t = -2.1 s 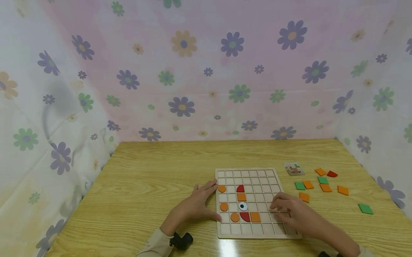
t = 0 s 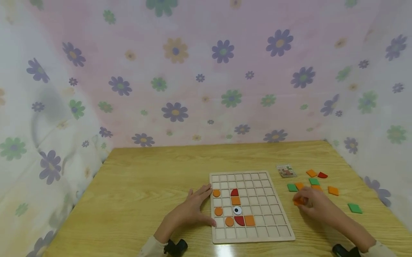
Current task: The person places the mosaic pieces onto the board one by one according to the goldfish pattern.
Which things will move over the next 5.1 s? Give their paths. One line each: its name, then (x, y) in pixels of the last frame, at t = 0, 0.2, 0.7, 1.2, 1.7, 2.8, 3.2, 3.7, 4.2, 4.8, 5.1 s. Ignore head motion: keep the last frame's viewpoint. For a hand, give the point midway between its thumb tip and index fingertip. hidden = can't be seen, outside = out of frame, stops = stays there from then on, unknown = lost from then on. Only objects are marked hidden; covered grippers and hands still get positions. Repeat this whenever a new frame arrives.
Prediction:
orange square tile: (299, 202) (300, 203) (296, 204) (288, 207) (281, 210) (263, 218) (261, 220) stops
right hand: (299, 206) (300, 208) (298, 207) (290, 209) (282, 212) (264, 221) (262, 225) (260, 226) (263, 222) (278, 210) (283, 205)

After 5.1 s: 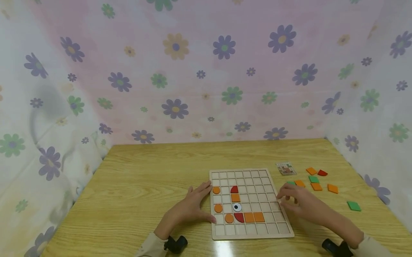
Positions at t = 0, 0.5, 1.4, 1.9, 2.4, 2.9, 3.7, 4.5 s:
orange square tile: (311, 171) (311, 171) (311, 171) (311, 171) (312, 170) (311, 171) (299, 175) (279, 182)
right hand: (282, 203) (294, 194) (314, 181) (316, 179) (313, 172) (313, 173) (300, 176) (279, 185)

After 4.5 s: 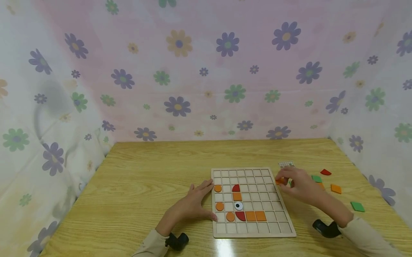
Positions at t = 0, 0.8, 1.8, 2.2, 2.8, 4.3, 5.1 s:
orange square tile: (281, 181) (270, 190) (256, 203) (253, 205) (249, 206) stops
right hand: (282, 184) (270, 194) (256, 207) (253, 210) (250, 210) (276, 200) (298, 191)

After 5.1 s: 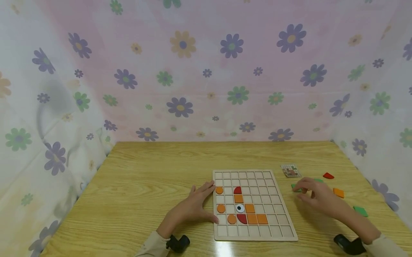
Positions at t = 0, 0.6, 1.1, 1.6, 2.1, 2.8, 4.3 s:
orange square tile: (322, 190) (322, 190) (322, 190) (322, 190) (321, 192) (314, 195) (277, 203)
right hand: (300, 195) (313, 193) (321, 192) (325, 194) (325, 195) (318, 198) (279, 205)

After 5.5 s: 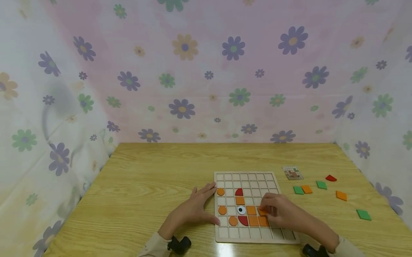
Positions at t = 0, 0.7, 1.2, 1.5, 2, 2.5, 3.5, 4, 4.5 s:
right hand: (267, 215) (265, 214) (265, 215) (268, 214) (280, 214) (298, 208) (313, 194) stops

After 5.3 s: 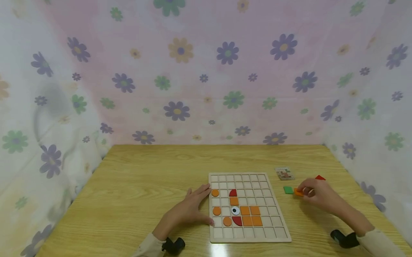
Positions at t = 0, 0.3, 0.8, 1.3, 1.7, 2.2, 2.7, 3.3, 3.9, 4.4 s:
orange square tile: (299, 192) (293, 193) (279, 193) (269, 195) (261, 198) (252, 202) (250, 201) (246, 201) stops
right hand: (304, 195) (297, 195) (284, 196) (273, 199) (266, 202) (257, 204) (255, 204) (252, 204) stops

